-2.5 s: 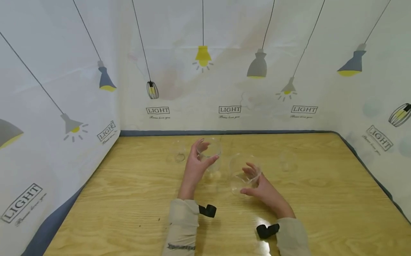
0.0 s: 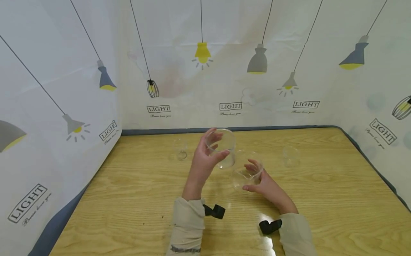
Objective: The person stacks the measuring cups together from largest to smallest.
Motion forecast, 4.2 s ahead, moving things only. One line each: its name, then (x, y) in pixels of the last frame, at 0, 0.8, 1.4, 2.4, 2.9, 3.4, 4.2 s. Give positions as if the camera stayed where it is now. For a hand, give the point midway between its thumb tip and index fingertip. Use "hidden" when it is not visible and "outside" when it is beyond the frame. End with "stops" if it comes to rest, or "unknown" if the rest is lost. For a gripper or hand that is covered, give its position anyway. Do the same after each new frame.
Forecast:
medium clear plastic measuring cup: hidden (230, 147) (239, 148) (244, 151) (247, 153) (248, 155) (246, 159)

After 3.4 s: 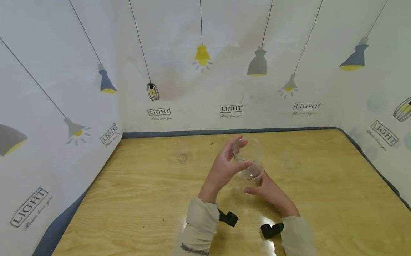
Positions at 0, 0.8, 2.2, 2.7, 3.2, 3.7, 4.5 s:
medium clear plastic measuring cup: (248, 158) (246, 161) (247, 165) (247, 167) (247, 169) stops
left hand: (246, 147) (241, 150) (242, 151) (242, 153) (243, 155) (242, 158) (242, 160)

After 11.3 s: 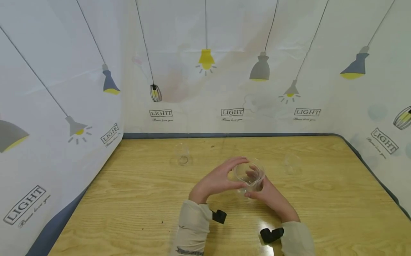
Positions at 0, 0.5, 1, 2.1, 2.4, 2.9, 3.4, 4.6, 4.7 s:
left hand: (246, 170) (236, 160) (228, 156) (195, 147) (191, 148) (180, 150) (180, 153) (181, 151) (182, 150)

